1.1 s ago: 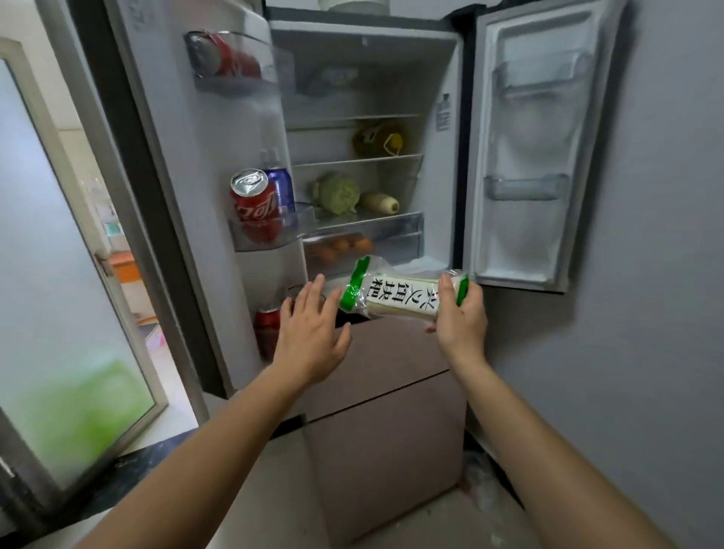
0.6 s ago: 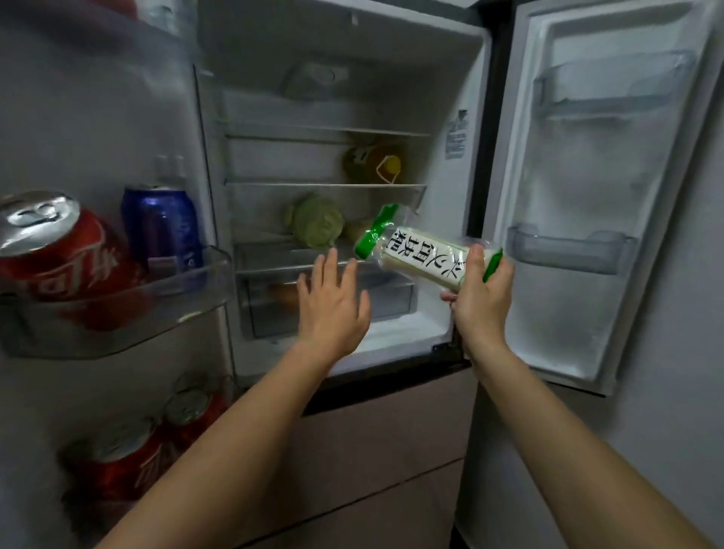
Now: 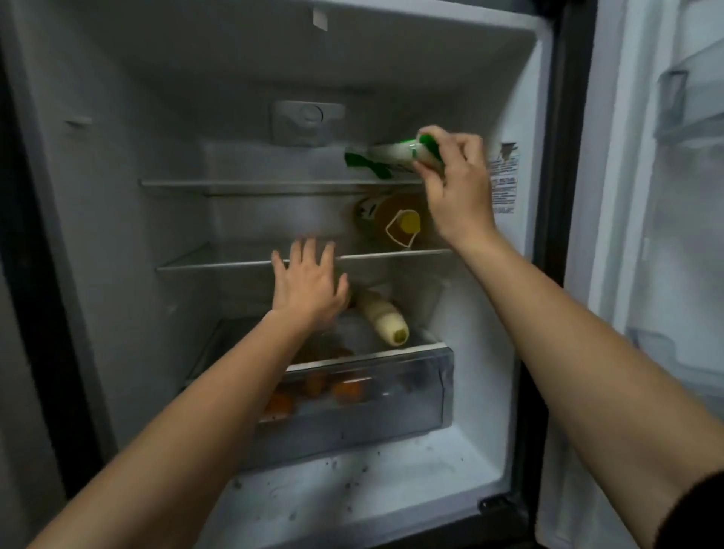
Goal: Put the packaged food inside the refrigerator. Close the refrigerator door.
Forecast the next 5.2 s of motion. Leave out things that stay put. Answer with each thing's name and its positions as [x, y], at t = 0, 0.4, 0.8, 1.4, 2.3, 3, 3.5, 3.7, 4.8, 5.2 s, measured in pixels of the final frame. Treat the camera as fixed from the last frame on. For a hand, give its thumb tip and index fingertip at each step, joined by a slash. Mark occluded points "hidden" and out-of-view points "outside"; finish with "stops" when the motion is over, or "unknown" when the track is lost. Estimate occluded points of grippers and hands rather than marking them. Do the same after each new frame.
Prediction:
green and white food package: [394, 155] [379, 172] [382, 170] [396, 170] [396, 170] [396, 170] [396, 170] [396, 170] hidden hidden
refrigerator door with empty clear bins: [662, 249] [662, 249] [662, 249] [662, 249] [662, 249] [650, 277] outside outside [585, 344] outside
left hand: [345, 272]/[330, 239] [348, 262]/[326, 260] [339, 265]/[324, 260] [324, 319]/[309, 299] [709, 521]/[629, 434] outside outside/[642, 411] outside/[556, 469] [383, 430]/[356, 405] [314, 547]/[294, 482]
right hand: [422, 165]/[426, 136] [380, 170]/[381, 163] [368, 162]/[393, 161] [394, 261]/[405, 243] outside outside outside outside outside/[412, 513] outside/[426, 478]

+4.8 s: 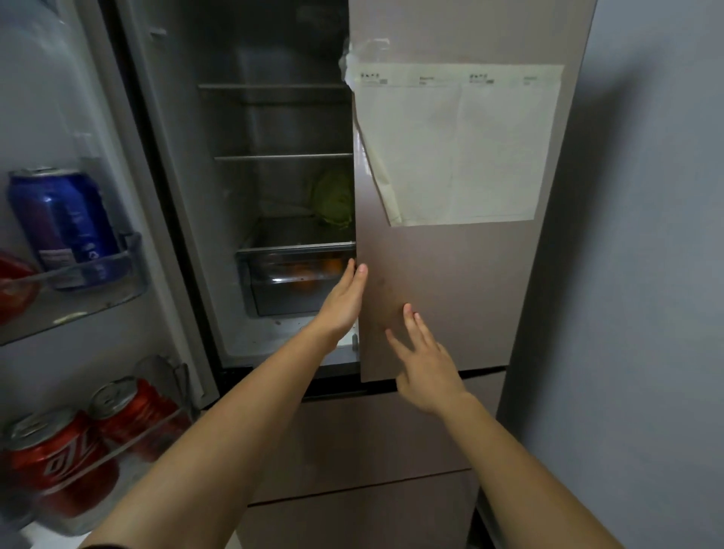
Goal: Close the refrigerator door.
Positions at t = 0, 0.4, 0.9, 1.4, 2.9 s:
refrigerator door with soda can racks: [79, 249] [79, 249] [79, 249] outside [230, 205]
left hand: [366, 260]/[354, 256] [316, 293]/[308, 277] outside outside [310, 298]/[297, 246]
right hand: [404, 371]/[388, 325] [399, 347]/[396, 299] [170, 326]/[167, 245] [105, 338]/[81, 252] [339, 352]/[396, 283]

